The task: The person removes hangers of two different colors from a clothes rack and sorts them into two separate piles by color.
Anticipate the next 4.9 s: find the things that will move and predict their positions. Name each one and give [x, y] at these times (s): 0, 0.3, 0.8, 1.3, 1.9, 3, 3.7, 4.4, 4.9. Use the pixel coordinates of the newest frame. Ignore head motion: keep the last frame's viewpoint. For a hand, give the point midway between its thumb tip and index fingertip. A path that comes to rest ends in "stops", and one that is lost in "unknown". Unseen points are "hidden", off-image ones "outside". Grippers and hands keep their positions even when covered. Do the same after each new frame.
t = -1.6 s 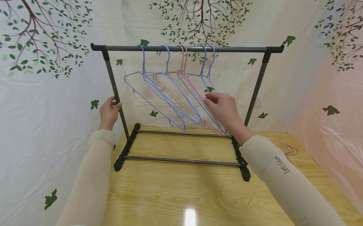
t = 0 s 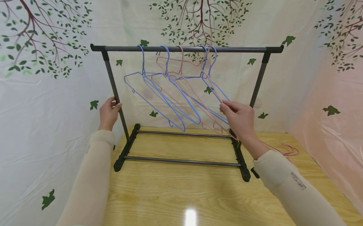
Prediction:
pink wire hanger: [203, 93] [208, 92] [222, 97] [231, 102] [250, 106] [319, 78] [326, 110] [284, 155] [282, 169]
right hand: [221, 102] [228, 105] [243, 112] [253, 119] [273, 130] [331, 116] [343, 141] [306, 171] [306, 177]

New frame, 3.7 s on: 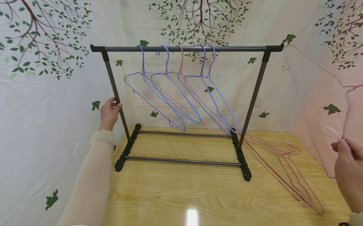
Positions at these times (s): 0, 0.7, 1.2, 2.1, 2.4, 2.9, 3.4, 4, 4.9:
pink wire hanger: [323, 110] [282, 152] [280, 166] [280, 167] [280, 167] [280, 167] [280, 167] hidden hidden
right hand: [339, 139] [303, 168] [303, 173] [308, 172] [306, 167] [303, 143] [282, 113] [245, 92] [203, 104]

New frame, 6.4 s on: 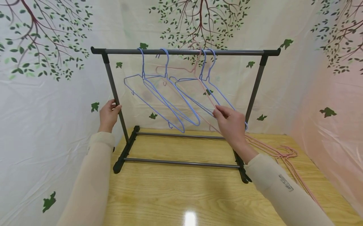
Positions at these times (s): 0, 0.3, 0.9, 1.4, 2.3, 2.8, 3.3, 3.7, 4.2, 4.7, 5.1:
pink wire hanger: [195, 97] [197, 97] [209, 97] [220, 103] [242, 102] [267, 85] [305, 75] [318, 79] [319, 104] [289, 145] [282, 156]
right hand: [215, 108] [218, 110] [233, 115] [244, 123] [265, 128] [288, 117] [317, 113] [333, 116] [335, 132] [315, 159] [303, 170]

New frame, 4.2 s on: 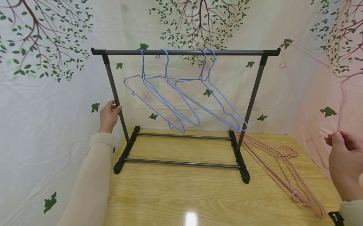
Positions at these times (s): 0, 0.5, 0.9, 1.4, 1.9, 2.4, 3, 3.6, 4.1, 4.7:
pink wire hanger: [319, 104] [289, 145] [282, 156] [282, 166] [281, 168] [281, 168] [281, 168] hidden hidden hidden
left hand: [120, 103] [120, 103] [121, 103] [120, 103] [120, 103] [121, 103] [120, 103] [120, 103] [120, 103] [116, 96]
right hand: [334, 131] [315, 159] [303, 170] [309, 173] [307, 168] [301, 156] [292, 131] [267, 101] [253, 90] [252, 90]

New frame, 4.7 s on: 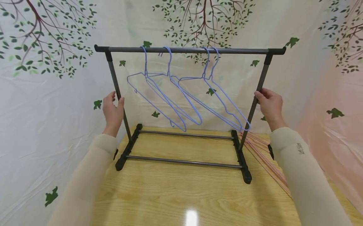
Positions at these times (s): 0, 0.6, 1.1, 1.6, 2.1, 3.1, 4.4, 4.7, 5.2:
blue wire hanger: [153, 95] [153, 95] [153, 95] [154, 96] [146, 94] [141, 104] [122, 111] [121, 116] [132, 125]
left hand: [119, 94] [142, 87] [158, 85] [162, 87] [156, 86] [145, 104] [107, 113] [105, 119] [117, 128]

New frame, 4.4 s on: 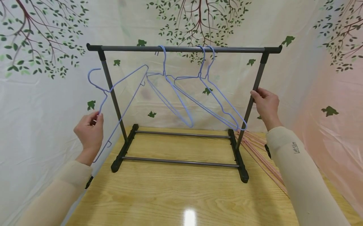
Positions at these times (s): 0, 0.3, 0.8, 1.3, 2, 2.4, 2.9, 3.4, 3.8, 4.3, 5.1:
blue wire hanger: [116, 110] [116, 115] [127, 124] [142, 134] [171, 150] [182, 167] [187, 186] [188, 197] [187, 205] stops
left hand: [100, 112] [99, 118] [111, 127] [125, 135] [153, 145] [165, 156] [171, 170] [171, 181] [171, 188] [172, 180] [164, 129]

